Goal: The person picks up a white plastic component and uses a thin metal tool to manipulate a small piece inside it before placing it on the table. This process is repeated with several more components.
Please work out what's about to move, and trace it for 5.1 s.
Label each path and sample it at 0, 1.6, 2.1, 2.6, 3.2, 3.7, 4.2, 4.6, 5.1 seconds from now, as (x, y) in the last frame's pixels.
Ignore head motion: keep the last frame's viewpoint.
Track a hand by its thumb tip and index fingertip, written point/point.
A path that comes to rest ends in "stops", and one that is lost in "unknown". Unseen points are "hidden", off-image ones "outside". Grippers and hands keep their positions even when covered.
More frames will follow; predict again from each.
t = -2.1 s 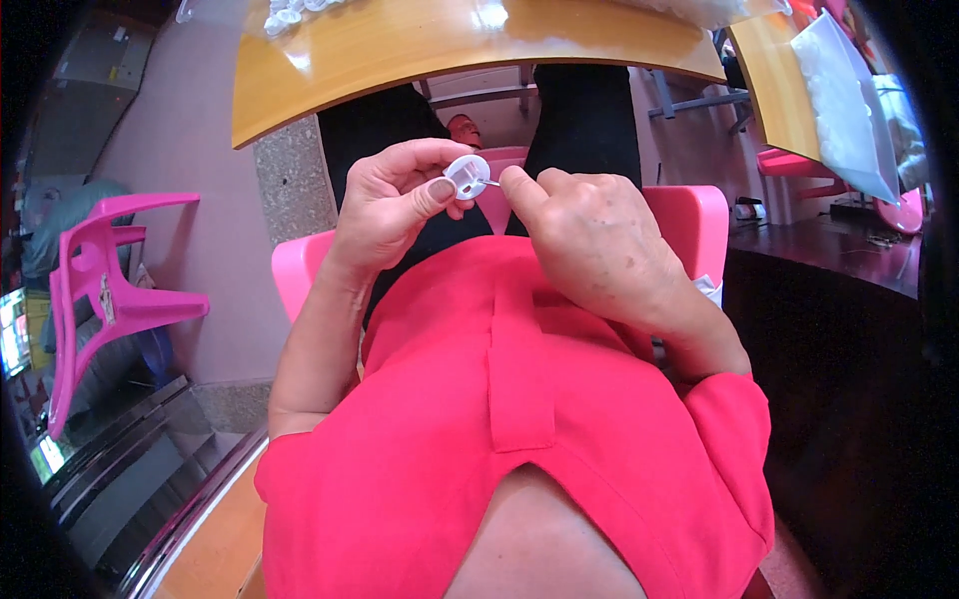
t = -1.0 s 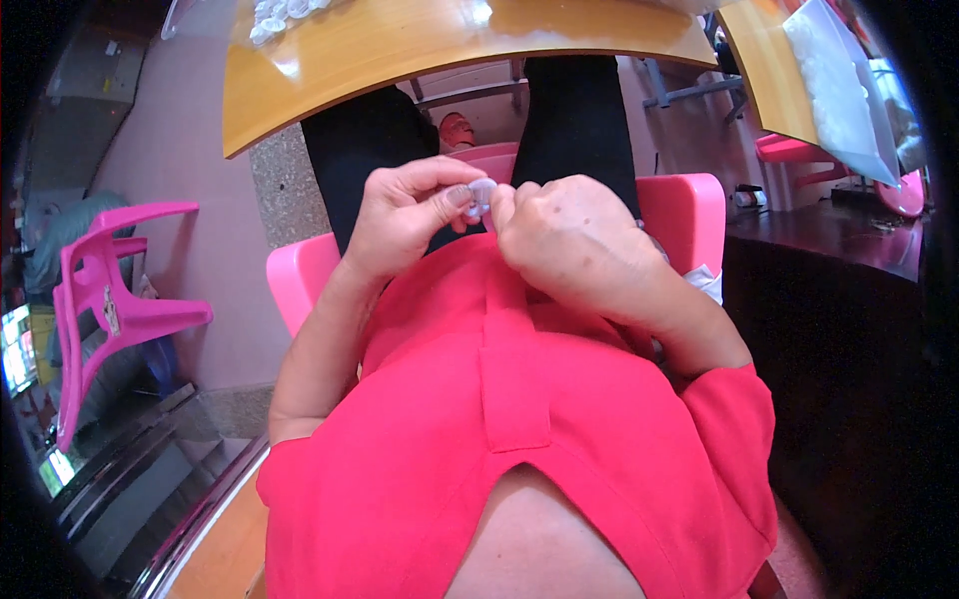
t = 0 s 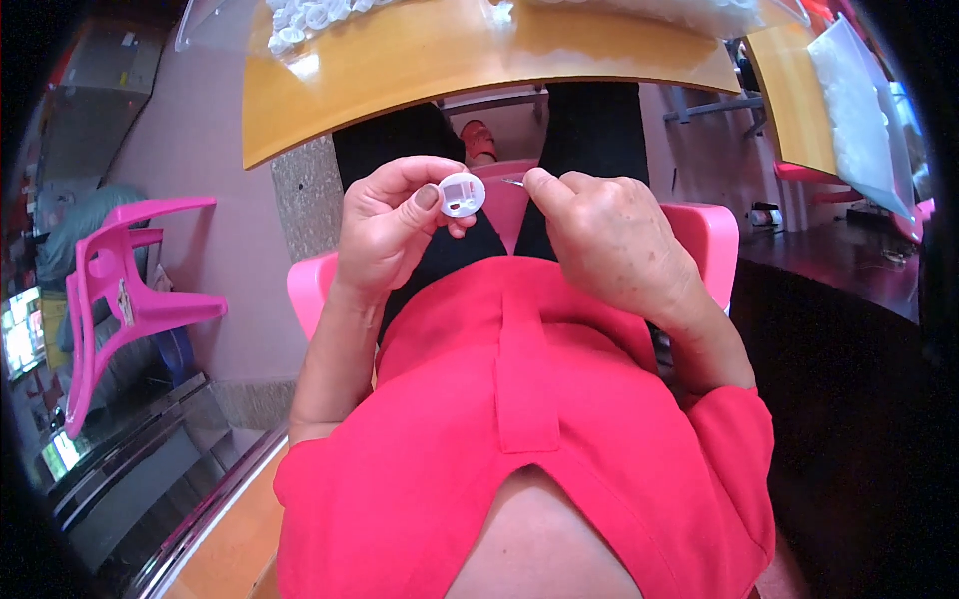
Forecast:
thin metal tool: (514, 183) (530, 167) (526, 123) (484, 138) (458, 185) (469, 190) (456, 233) (463, 221) (463, 227)
round white plastic component: hidden hidden (468, 31) (486, 181) (469, 221) (435, 202) (427, 208) (433, 214) (433, 217)
left hand: (431, 191)/(455, 168) outside (469, 42)/(469, 34) (486, 201)/(487, 181) (457, 224)/(471, 195) (433, 225)/(431, 164) (430, 242)/(415, 180) (411, 226)/(422, 181) (417, 239)/(427, 185)
right hand: (568, 213)/(554, 194) (570, 202)/(562, 184) (547, 161)/(546, 158) (497, 183)/(488, 168) (488, 228)/(471, 209) (509, 229)/(490, 199) (502, 250)/(463, 210) (512, 242)/(468, 202) (507, 248)/(469, 193)

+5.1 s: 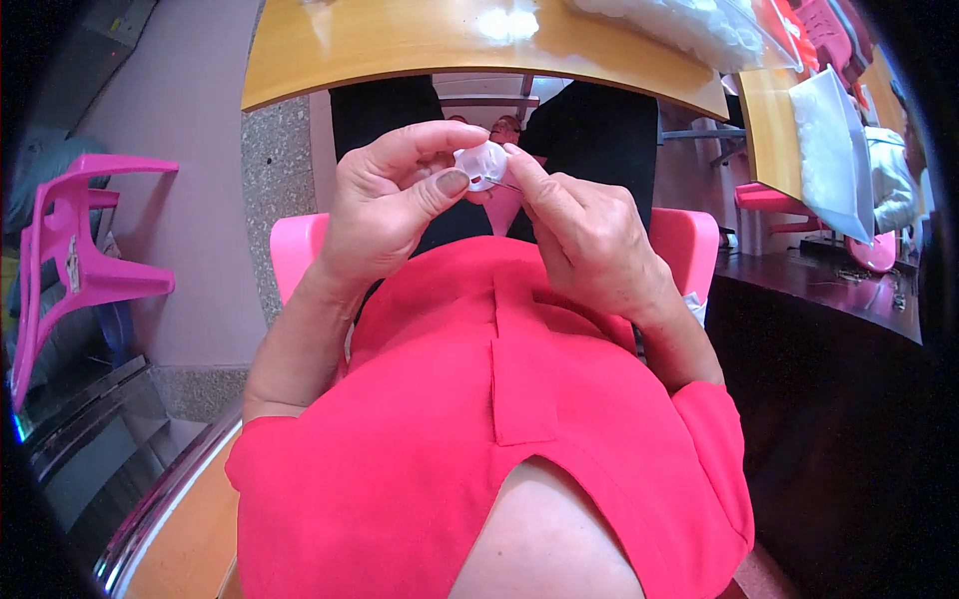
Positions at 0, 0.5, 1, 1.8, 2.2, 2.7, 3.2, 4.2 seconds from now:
thin metal tool: (499, 184) (497, 183) (502, 181) (499, 158) (495, 156) (500, 169) (508, 190) (505, 187)
round white plastic component: (479, 165) (474, 157) (478, 160) (480, 154) (480, 156) (484, 168) (495, 188) (492, 185)
left hand: (460, 184)/(477, 134) (452, 175)/(469, 123) (458, 176)/(474, 127) (463, 171)/(475, 125) (464, 171)/(476, 125) (479, 187)/(490, 148) (482, 201)/(499, 158) (482, 189)/(497, 148)
right hand: (536, 213)/(516, 150) (531, 214)/(509, 150) (531, 206)/(511, 148) (534, 198)/(506, 147) (535, 207)/(519, 151) (531, 212)/(523, 168) (548, 234)/(533, 209) (530, 221)/(533, 208)

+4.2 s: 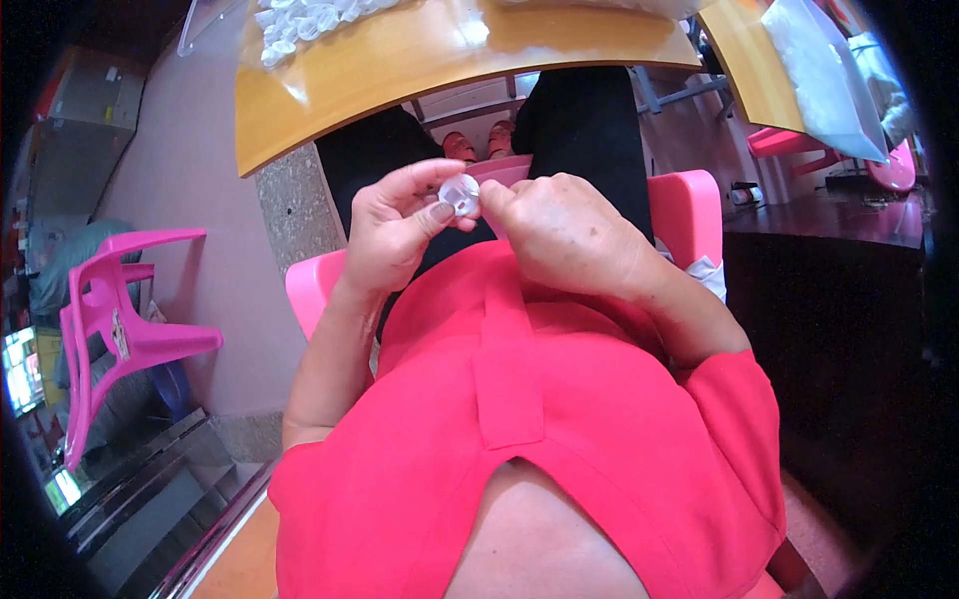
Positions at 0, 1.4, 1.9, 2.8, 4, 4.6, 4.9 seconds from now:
thin metal tool: (475, 195) (462, 199) (465, 199) (471, 201) (470, 183) (491, 162) (485, 155)
round white plastic component: (458, 196) (449, 191) (462, 201) (453, 196) (429, 191) outside hidden
left hand: (448, 202)/(456, 161) (459, 211)/(455, 169) (471, 214)/(474, 186) (430, 198)/(456, 168) (389, 183)/(426, 161) outside outside
right hand: (505, 221)/(508, 208) (497, 225)/(493, 208) (506, 231)/(502, 209) (514, 229)/(509, 201) (527, 212)/(501, 185) (543, 202)/(533, 183) (542, 196)/(536, 179)

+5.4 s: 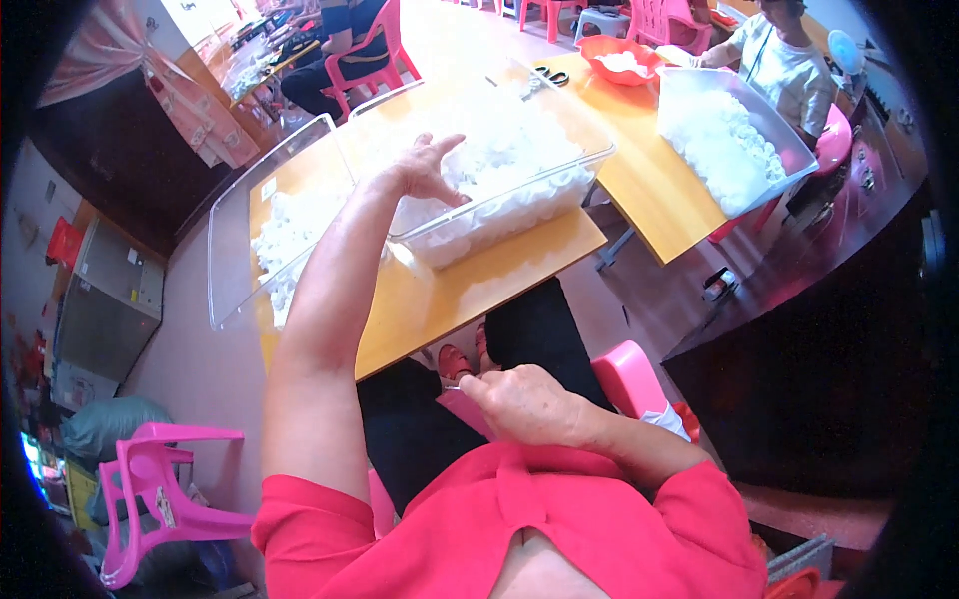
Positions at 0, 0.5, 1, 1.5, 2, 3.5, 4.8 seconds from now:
thin metal tool: (453, 388) (455, 385) (457, 391) (454, 401) (452, 405) (446, 404) (429, 428)
handful of white plastic components: hidden (449, 151) (350, 201) (395, 294) stops
round white plastic component: hidden hidden hidden hidden (361, 330) (430, 431) (413, 428)
left hand: (463, 204)/(461, 136) (462, 177)/(456, 144) (372, 218)/(356, 179) (410, 313)/(392, 280) (400, 338)/(362, 302) (438, 451)/(427, 412) (414, 442)/(411, 406)
right hand: (489, 409)/(482, 392) (488, 402)/(486, 394) (492, 411)/(485, 395) (490, 416)/(482, 405) (487, 418)/(479, 408) (442, 428)/(441, 429) (456, 440)/(432, 428)

